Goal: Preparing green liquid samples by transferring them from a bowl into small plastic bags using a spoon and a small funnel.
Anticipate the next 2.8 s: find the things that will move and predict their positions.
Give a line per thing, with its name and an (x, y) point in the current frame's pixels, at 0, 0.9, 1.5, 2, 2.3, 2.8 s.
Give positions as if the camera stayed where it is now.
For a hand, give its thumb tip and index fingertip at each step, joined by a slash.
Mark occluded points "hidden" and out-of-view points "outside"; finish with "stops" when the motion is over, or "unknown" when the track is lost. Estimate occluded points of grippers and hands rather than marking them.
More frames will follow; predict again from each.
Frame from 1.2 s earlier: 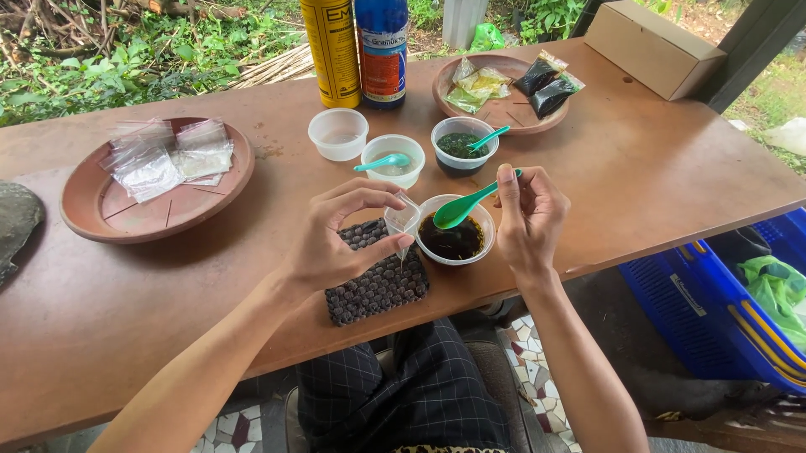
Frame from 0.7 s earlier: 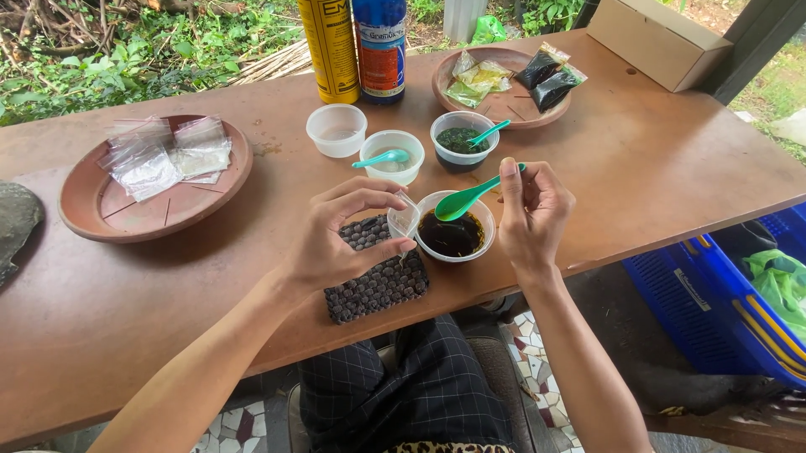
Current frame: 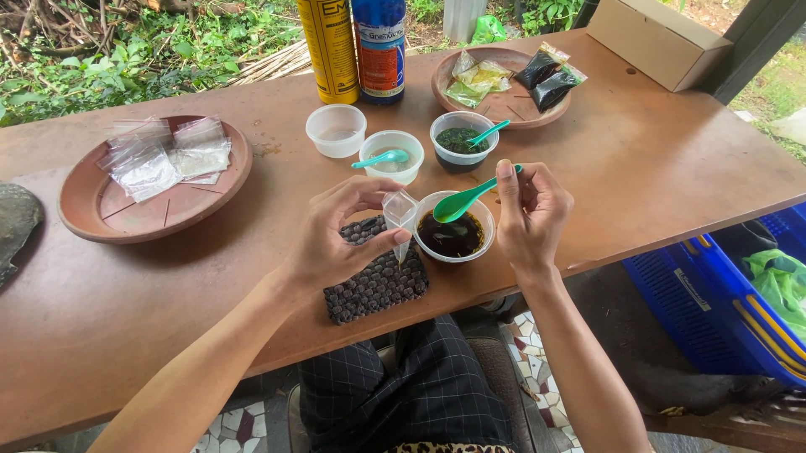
left hand: (410, 235)/(401, 188) (412, 241)/(393, 170) stops
right hand: (509, 165)/(501, 182) (511, 164)/(502, 182) (490, 174)/(488, 194) (518, 165)/(508, 183) (505, 167)/(498, 187) (490, 167)/(495, 200)

